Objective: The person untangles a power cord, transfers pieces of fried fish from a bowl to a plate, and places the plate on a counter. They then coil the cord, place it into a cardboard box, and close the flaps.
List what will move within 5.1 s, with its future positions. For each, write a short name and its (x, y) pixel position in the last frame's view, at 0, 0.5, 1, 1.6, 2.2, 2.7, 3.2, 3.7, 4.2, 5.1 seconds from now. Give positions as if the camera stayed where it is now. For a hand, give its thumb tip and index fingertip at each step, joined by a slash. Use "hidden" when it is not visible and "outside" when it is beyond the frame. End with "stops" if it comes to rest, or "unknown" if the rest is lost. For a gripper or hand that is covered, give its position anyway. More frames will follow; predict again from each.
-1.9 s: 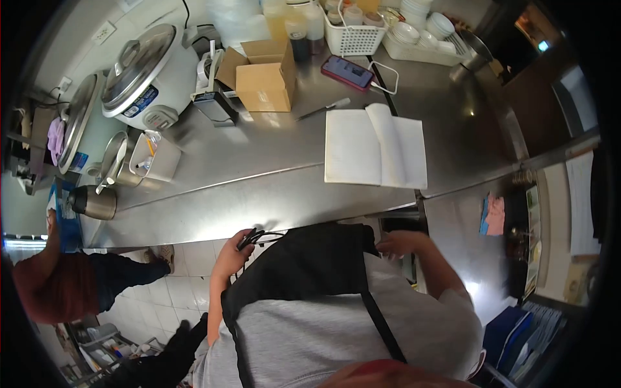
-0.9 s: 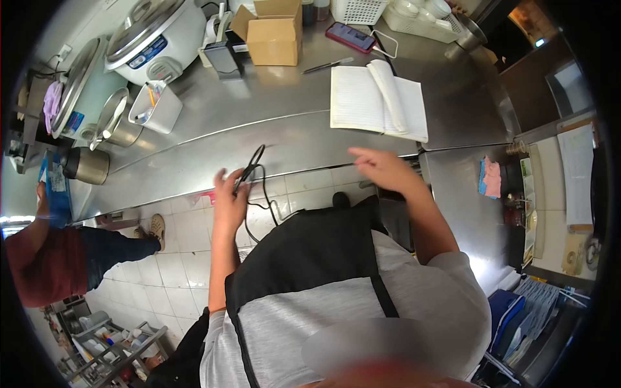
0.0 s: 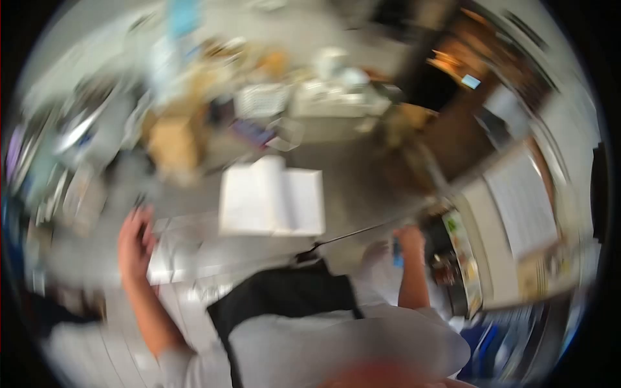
black power cord: (142, 218) (146, 261) (108, 288) (97, 281) (123, 252) (142, 274) (134, 262) (152, 291) (125, 285) (114, 299)
left hand: (138, 211)/(144, 210) (123, 237)/(132, 237) (61, 271)/(64, 272) unknown
right hand: (396, 232)/(403, 233) (162, 270)/(146, 241) (144, 278)/(152, 279) (209, 218)/(214, 221) (154, 265)/(150, 255) (144, 240)/(145, 233) (145, 264)/(147, 277) (135, 266)/(139, 257) (140, 268)/(146, 287) (127, 282)/(127, 287)

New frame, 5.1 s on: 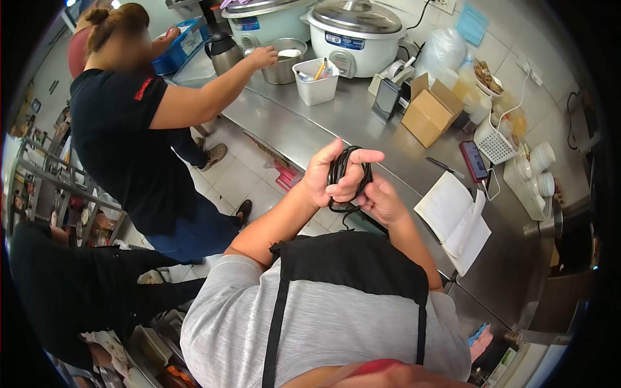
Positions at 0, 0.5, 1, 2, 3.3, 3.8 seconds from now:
black power cord: (347, 177) (353, 167) (358, 196) (351, 182) (316, 168) (369, 212)
left hand: (338, 136)/(381, 156) (361, 147)/(376, 130) (367, 178)/(383, 211) (340, 160)/(364, 175) (327, 170)/(327, 152) (380, 216)/(378, 229)
right hand: (372, 178)/(354, 178) (366, 172)/(354, 180) (387, 171)/(389, 164) (352, 176)/(340, 171) (333, 208)/(334, 204) (372, 199)/(372, 181)

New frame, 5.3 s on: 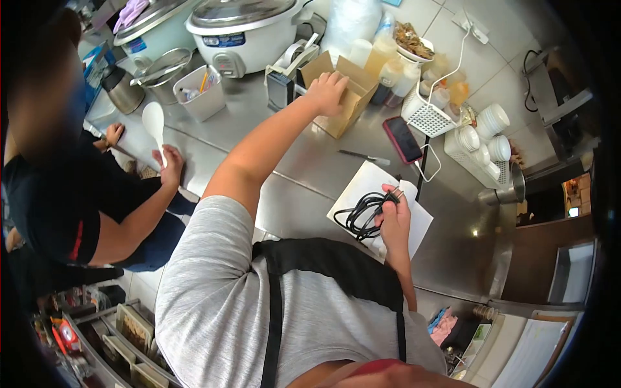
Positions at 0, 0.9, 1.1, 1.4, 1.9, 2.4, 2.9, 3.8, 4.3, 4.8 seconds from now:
black power cord: (366, 214) (312, 179) (295, 187) (315, 170) (310, 178) (316, 166) (316, 166) hidden hidden hidden
small cardboard box: (340, 95) (301, 170) (302, 176) (304, 170) (307, 168) (304, 156) (313, 161) (316, 153) (337, 113) (337, 100)
left hand: (340, 108)/(343, 79) (278, 203)/(282, 200) (280, 210)/(283, 206) (281, 208)/(284, 204) (281, 206)/(285, 202) (282, 184)/(274, 152) (289, 163)/(285, 143) (304, 175)/(302, 147) (289, 109)/(261, 89) (293, 101)/(284, 81)
right hand: (387, 199)/(385, 187) (291, 177)/(290, 166) (300, 185)/(299, 179) (299, 192)/(297, 184) (317, 184)/(312, 174) (351, 146)/(344, 124) (326, 185)/(351, 151) (326, 149)/(335, 134) (331, 132)/(336, 107) (334, 115)/(337, 92)

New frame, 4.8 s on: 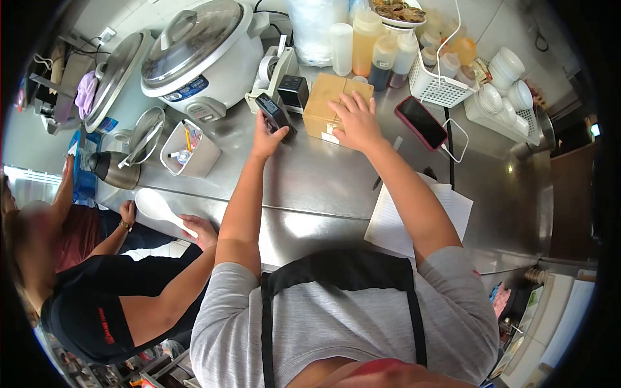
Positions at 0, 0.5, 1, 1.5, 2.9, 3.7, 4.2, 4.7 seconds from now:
small cardboard box: (336, 110) (332, 98) stops
white plastic pen holder: (189, 149) (189, 149) (189, 149) (189, 149) (190, 146) (332, 153) stops
black pen with clear cap: (387, 163) (387, 163) (387, 163) (387, 163) (386, 162) (322, 133) (323, 156) (323, 156)
left hand: (288, 127)/(270, 107) (276, 131)/(268, 119) unknown
right hand: (338, 130)/(332, 103) (341, 116)/(339, 88) unknown

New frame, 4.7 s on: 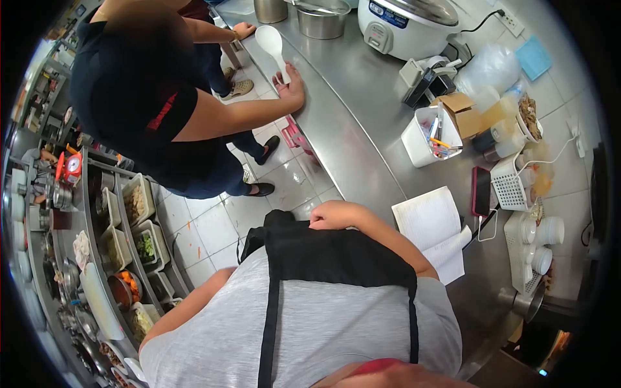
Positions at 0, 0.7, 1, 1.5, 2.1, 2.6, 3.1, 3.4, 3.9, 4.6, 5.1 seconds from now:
steel thermos jug with black top: (271, 10) (271, 10) (271, 10) (271, 10) (258, 7) (269, 6) (282, 23) (315, 42) (379, 58) (390, 52) (388, 44)
left hand: (245, 280)/(245, 276) (314, 114)/(321, 107) (338, 21)/(340, 23) outside outside outside (262, 2)/(262, 12) (296, 15)/(296, 26) (375, 35)/(370, 45) (387, 56)/(383, 54) (393, 52)/(388, 48)
right hand: (313, 229)/(317, 226) (277, 217)/(281, 215) (352, 185)/(355, 179) (378, 169)/(379, 170) (375, 182)/(377, 180) (378, 172)/(379, 171) (369, 157)/(370, 155) (372, 71)/(370, 61) (380, 28)/(375, 16) (389, 41)/(404, 49) (385, 31)/(399, 42)

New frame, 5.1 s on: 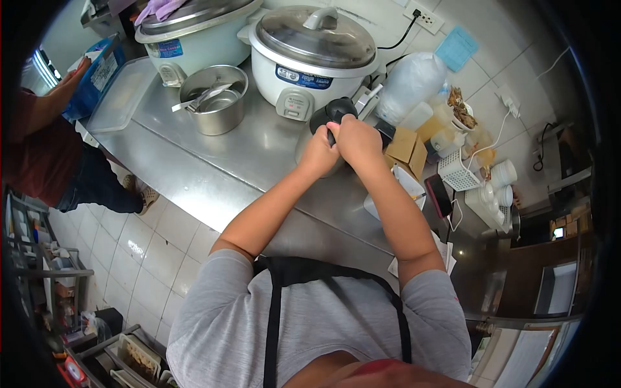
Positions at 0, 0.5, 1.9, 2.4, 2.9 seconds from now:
steel thermos jug with black top: (330, 131) (327, 134) (324, 177) stops
black waist bag: hidden hidden (226, 381) outside (183, 375)
left hand: (341, 142)/(330, 135) (323, 166)/(312, 146) (212, 378)/(220, 372) unknown
right hand: (331, 125)/(349, 131) (335, 137)/(349, 143) (304, 321)/(302, 315) (218, 387)/(178, 368) (179, 350)/(173, 346)

